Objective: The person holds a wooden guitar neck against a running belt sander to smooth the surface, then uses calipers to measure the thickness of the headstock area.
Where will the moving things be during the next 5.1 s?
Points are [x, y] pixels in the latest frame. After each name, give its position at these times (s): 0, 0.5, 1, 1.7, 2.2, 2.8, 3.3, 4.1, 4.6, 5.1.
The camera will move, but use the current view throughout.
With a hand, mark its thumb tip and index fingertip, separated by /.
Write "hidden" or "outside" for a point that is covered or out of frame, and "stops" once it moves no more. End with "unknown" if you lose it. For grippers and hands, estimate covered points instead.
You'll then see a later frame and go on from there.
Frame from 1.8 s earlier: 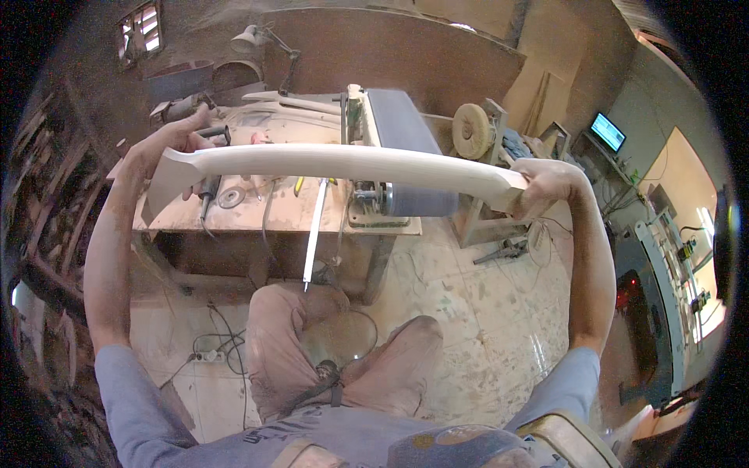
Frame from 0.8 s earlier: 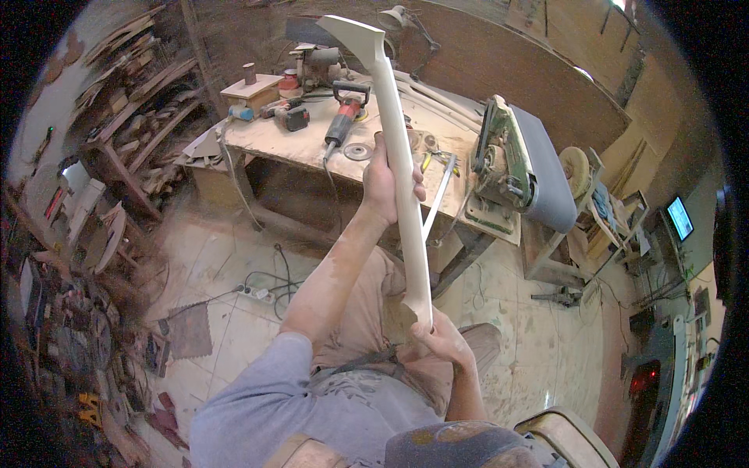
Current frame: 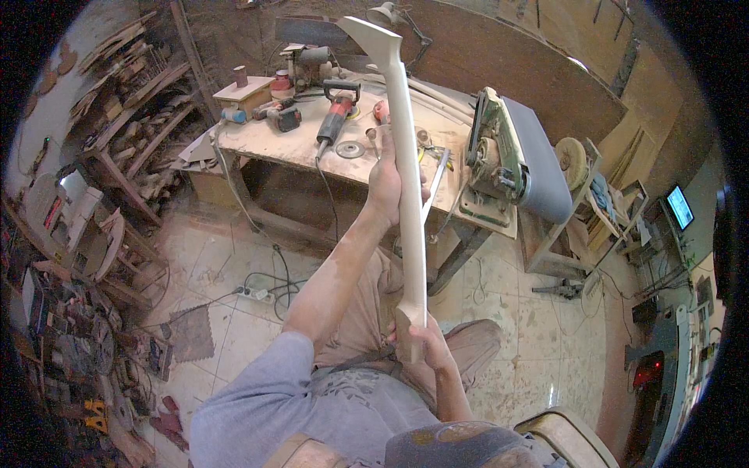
wooden guitar neck: [408, 175] [517, 214] [542, 261] [543, 257] [551, 259] [544, 261] [544, 258] [542, 273] [539, 267] [553, 294]
left hand: [383, 135]/[415, 155] [505, 215]/[515, 236] [533, 263]/[531, 287] [524, 291]/[539, 277] [525, 287]/[547, 285] [528, 292]/[536, 278] [531, 286]/[539, 285] [534, 286]/[554, 299] [530, 279]/[546, 302] [543, 307]/[543, 285]
right hand: [409, 328]/[399, 310] [631, 208]/[604, 182] [623, 161]/[615, 152] [618, 162]/[618, 158] [624, 163]/[645, 177] [614, 159]/[618, 165] [615, 153]/[626, 163] [630, 171]/[655, 189] [633, 174]/[664, 191] [649, 269]/[650, 263]

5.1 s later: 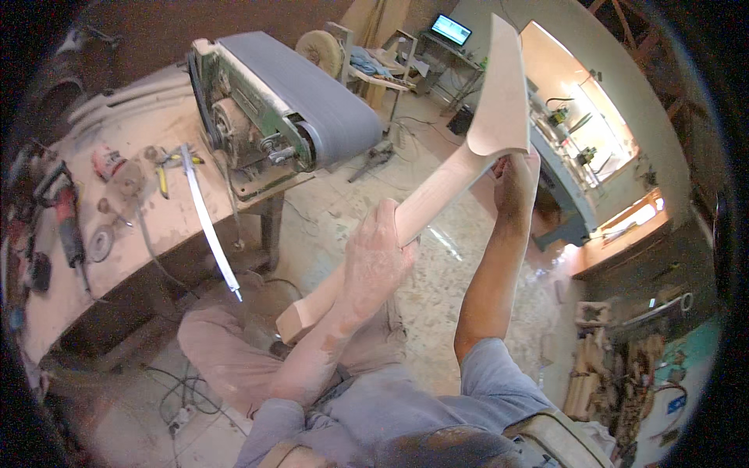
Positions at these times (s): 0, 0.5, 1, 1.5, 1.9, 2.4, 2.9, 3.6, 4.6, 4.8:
wooden guitar neck: [412, 215] [301, 210] [193, 297] [202, 321] [189, 343] [174, 337] [179, 405] outside hidden hidden
left hand: [411, 235]/[395, 215] [341, 200]/[292, 215] [79, 226]/[121, 202] [61, 270]/[113, 200] [77, 317]/[100, 261] [89, 324]/[100, 279] [128, 402]/[139, 402] unknown
right hand: [505, 131]/[497, 120] [327, 312]/[318, 287] [324, 390]/[281, 370] [355, 378]/[303, 387] [337, 383]/[292, 386] [317, 378]/[282, 386] [262, 388]/[249, 377] [231, 432]/[204, 403] outside/[169, 461] outside/[168, 459]

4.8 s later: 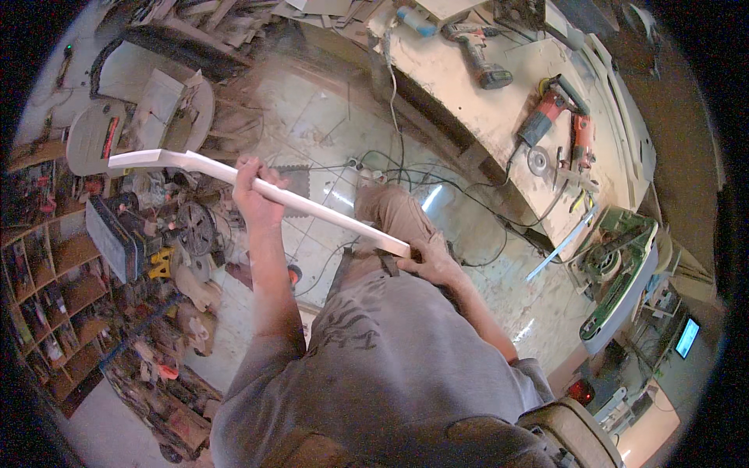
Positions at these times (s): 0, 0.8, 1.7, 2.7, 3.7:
wooden guitar neck: [281, 197] [287, 187] [386, 143] [555, 309] [454, 412]
left hand: [250, 162]/[247, 165] [256, 146]/[260, 151] [388, 92]/[379, 96] [619, 314]/[610, 309] [494, 431]/[453, 433]
right hand: [400, 265]/[410, 248] [401, 262]/[410, 242] [437, 256]/[454, 240] [444, 328]/[454, 338] [343, 383]/[353, 379]

